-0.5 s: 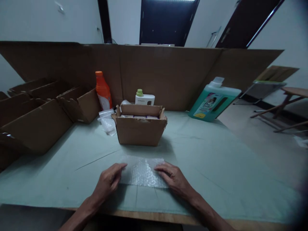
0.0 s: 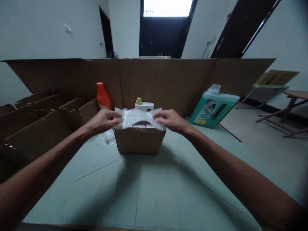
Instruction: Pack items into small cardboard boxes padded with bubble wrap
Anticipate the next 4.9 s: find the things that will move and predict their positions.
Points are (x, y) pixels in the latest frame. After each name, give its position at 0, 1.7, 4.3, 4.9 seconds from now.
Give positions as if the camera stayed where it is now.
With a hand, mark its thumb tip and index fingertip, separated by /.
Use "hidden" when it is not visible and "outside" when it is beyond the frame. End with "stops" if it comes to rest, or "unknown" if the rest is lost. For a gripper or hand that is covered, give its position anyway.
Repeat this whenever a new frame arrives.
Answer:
cardboard box with pale items: (140, 137) (135, 135) (245, 136) (207, 131)
bubble wrap sheet: (139, 117) (136, 126) hidden hidden
left hand: (120, 121)/(120, 121) (125, 140)/(117, 128) (180, 184)/(184, 175) (152, 220)/(164, 214)
right hand: (158, 120)/(153, 120) (152, 146)/(155, 130) (238, 157)/(261, 158) (141, 179)/(134, 168)

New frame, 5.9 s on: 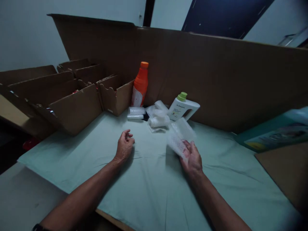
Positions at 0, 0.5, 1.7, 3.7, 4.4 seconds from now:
cardboard box with red packets: (116, 95) (118, 93) (96, 145) (154, 145) (165, 150)
bubble wrap strip: (180, 137) (174, 145) (173, 132) hidden (238, 182)
left hand: (132, 138)/(130, 130) (122, 104)/(118, 90) (81, 169)/(74, 165) (139, 160)/(134, 156) (145, 162)/(139, 154)
right hand: (190, 139)/(181, 139) (181, 147)/(178, 143) (181, 136)/(181, 130) (184, 133)/(181, 130) (195, 187)/(198, 164)

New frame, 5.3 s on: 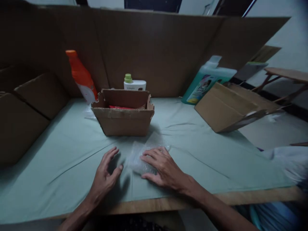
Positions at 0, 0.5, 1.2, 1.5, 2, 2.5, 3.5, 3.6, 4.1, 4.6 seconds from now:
bubble wrap strip: (145, 156) (144, 163) (144, 163) (147, 165) (129, 173) (129, 163) (128, 162) (128, 162) (129, 160) (131, 176)
left hand: (119, 164)/(118, 151) (107, 142)/(97, 129) (119, 152)/(119, 142) (128, 160)/(128, 162) (110, 158)/(114, 145) (119, 177)/(116, 154) (119, 178)/(120, 166) (120, 182)/(121, 170) (120, 164)/(117, 152) (134, 184)/(134, 174)
right hand: (147, 165)/(145, 154) (153, 143)/(154, 133) (152, 145)/(153, 139) (164, 154)/(165, 153) (134, 213)/(116, 200) (135, 169)/(129, 150) (136, 185)/(130, 178) (134, 182)/(129, 178) (136, 175)/(131, 167) (137, 183)/(137, 165)

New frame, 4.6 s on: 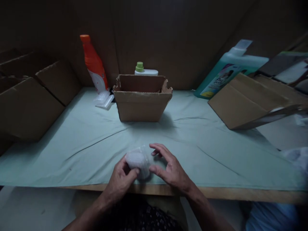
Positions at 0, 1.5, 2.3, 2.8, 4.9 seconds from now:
cardboard box with red packets: (142, 99) (144, 100) (143, 102) (162, 124) (206, 154)
bubble wrap strip: (140, 161) (147, 101) (160, 119) (170, 133) (197, 136)
left hand: (142, 168)/(142, 159) (131, 113)/(137, 111) (122, 114)/(113, 100) (136, 144)/(131, 127) (187, 198)/(179, 164)
right hand: (146, 167)/(146, 151) (156, 101)/(152, 101) (164, 116)/(165, 104) (176, 139)/(173, 132) (212, 192)/(237, 170)

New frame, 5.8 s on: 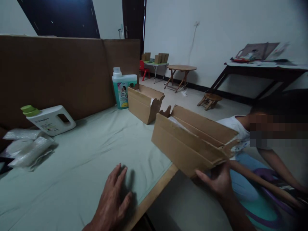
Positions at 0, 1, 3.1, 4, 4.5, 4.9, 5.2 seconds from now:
cardboard box with red packets: (193, 142) (176, 123) hidden (137, 131) stops
cardboard box with snack bag: hidden hidden outside (54, 157) (65, 131) (50, 137) (47, 137)
left hand: (128, 191)/(127, 170) (121, 196)/(124, 183) unknown
right hand: (192, 167)/(210, 148) (179, 141)/(195, 123) (82, 206)/(73, 194) unknown

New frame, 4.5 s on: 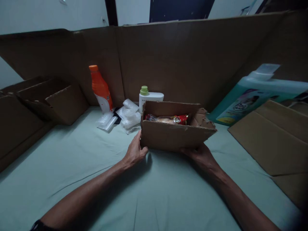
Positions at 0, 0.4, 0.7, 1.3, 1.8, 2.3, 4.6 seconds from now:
cardboard box with snack bag: (174, 128) (156, 125) (154, 124) (139, 128) stops
long bubble wrap strip: (129, 119) (129, 119) (123, 132) (101, 184) (133, 183) (127, 178) outside
left hand: (145, 148)/(145, 132) (122, 132)/(123, 119) unknown
right hand: (180, 147)/(183, 139) (165, 145)/(169, 138) (164, 146)/(168, 141) (163, 161)/(162, 153) (143, 180)/(143, 167) (135, 204)/(142, 164) unknown

